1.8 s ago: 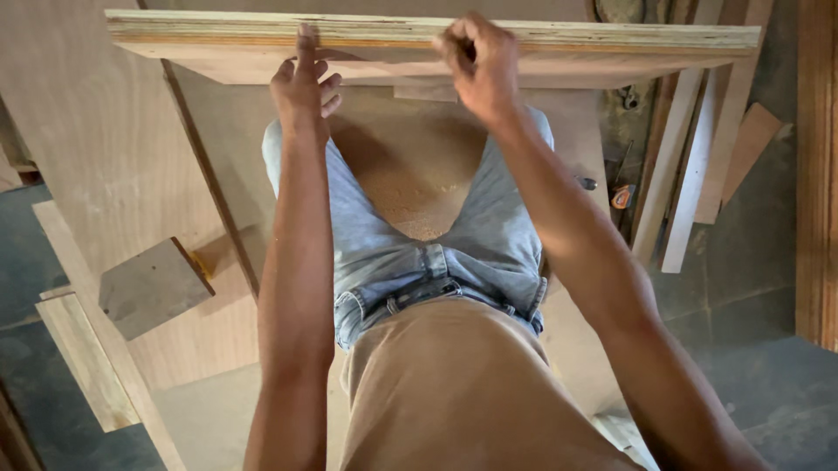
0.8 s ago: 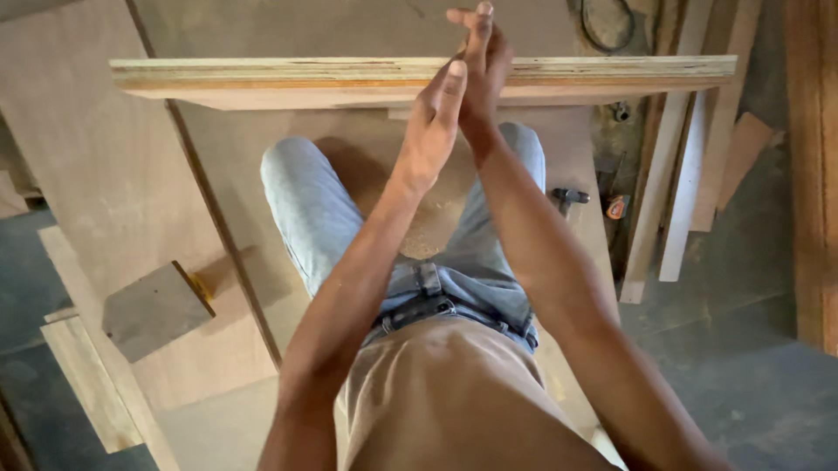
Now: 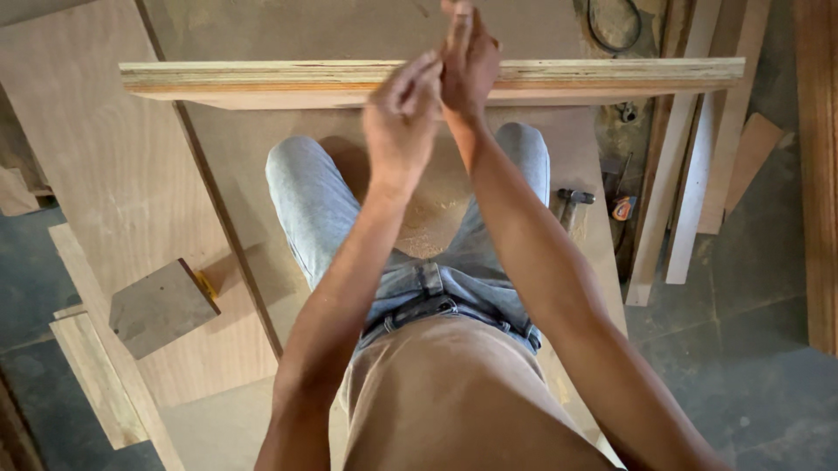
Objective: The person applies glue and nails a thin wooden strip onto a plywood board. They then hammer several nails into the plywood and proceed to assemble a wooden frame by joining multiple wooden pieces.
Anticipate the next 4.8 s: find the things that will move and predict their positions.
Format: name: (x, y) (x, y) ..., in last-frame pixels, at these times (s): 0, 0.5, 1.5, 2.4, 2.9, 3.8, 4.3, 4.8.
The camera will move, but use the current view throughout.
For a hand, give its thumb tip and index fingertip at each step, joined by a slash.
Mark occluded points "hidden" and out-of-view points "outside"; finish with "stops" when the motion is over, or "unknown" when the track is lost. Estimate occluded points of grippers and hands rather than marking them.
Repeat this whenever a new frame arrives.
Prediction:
plywood board with black printed lettering: (429, 82) (420, 84) (429, 89) (421, 84) (420, 82) (423, 93) (415, 97) (414, 95)
left hand: (435, 81)/(426, 55) (352, 21)/(361, 20) (421, 41)/(415, 6) (388, 66)/(375, 30) (392, 61)/(379, 27) (411, 96)/(432, 57) (320, 135)/(347, 91) (392, 128)/(385, 82)
right hand: (463, 13)/(451, 5) (437, 14)/(441, 23) (435, 27)/(436, 13) (472, 39)/(460, 25) (463, 74)/(451, 78) (479, 94)/(472, 100) (481, 91)/(474, 99) (468, 89)/(461, 103)

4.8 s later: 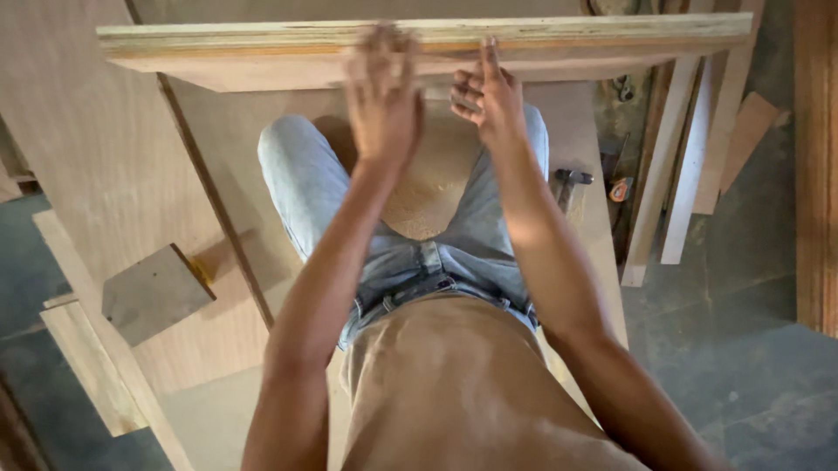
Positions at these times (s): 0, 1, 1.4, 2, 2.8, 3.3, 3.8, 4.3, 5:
plywood board with black printed lettering: (427, 52) (414, 42) (418, 41) (442, 30) (419, 42) (422, 40) (420, 43) (424, 81) (457, 77)
left hand: (402, 88)/(398, 34) (415, 81)/(418, 21) (412, 85)/(415, 23) (332, 74)/(319, 13) (182, 82)/(146, 18) (147, 57)/outside (348, 102)/(320, 62) (319, 90)/(337, 103) (353, 107)/(358, 106)
right hand: (485, 48)/(474, 65) (635, 69)/(680, 33) (677, 83)/(725, 43) (520, 60)/outside (516, 80)/(559, 23) (522, 83)/(564, 22) (513, 75)/(560, 24) (507, 97)/(477, 103) (481, 102)/(479, 100)

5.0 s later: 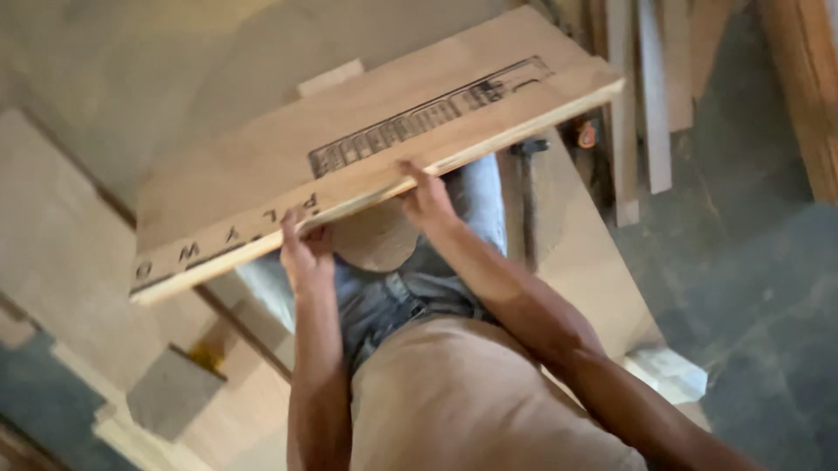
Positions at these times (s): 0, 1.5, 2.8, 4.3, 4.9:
plywood board with black printed lettering: (373, 150) (742, 50) hidden hidden hidden
yellow glue container with gray board cover: (174, 390) (174, 390) (174, 390) (181, 369) outside
left hand: (288, 215)/(295, 209) (438, 80)/(437, 81) (364, 259)/(369, 248) (149, 385)/(166, 370) outside
right hand: (404, 163)/(403, 158) (685, 74)/(674, 75) (528, 147)/(539, 122) (423, 176)/(423, 146) (269, 316)/(243, 302)

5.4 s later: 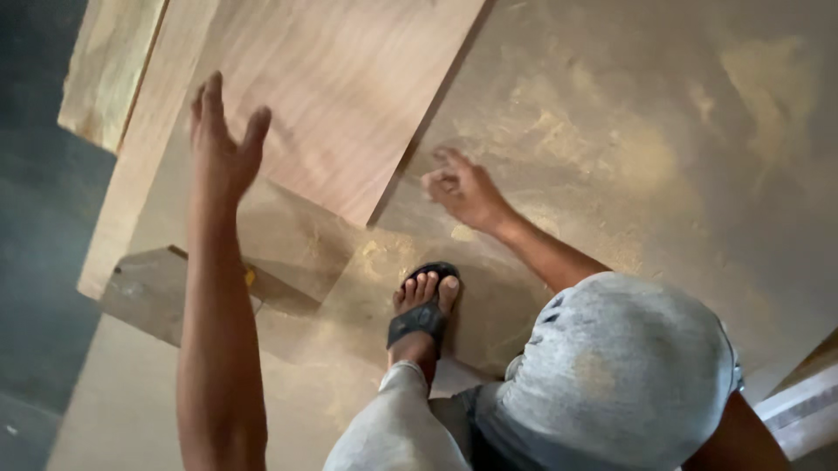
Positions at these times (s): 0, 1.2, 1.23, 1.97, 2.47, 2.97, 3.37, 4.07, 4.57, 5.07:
plain pinkish plywood panel: (347, 85) outside outside outside outside outside (564, 35) outside outside (583, 30)
left hand: (249, 119)/(200, 87) (432, 98)/(424, 123) (435, 88)/(426, 117) (576, 5)/(542, 20) (575, 9)/outside (553, 45)/outside (517, 65)/(520, 39) (600, 39)/(581, 16) (560, 40)/(560, 29) (534, 62)/(510, 52)
right hand: (425, 185)/(432, 150) (563, 130)/(569, 122) (558, 127)/(566, 117) (577, 103)/(574, 92) (652, 73)/(654, 61) unknown

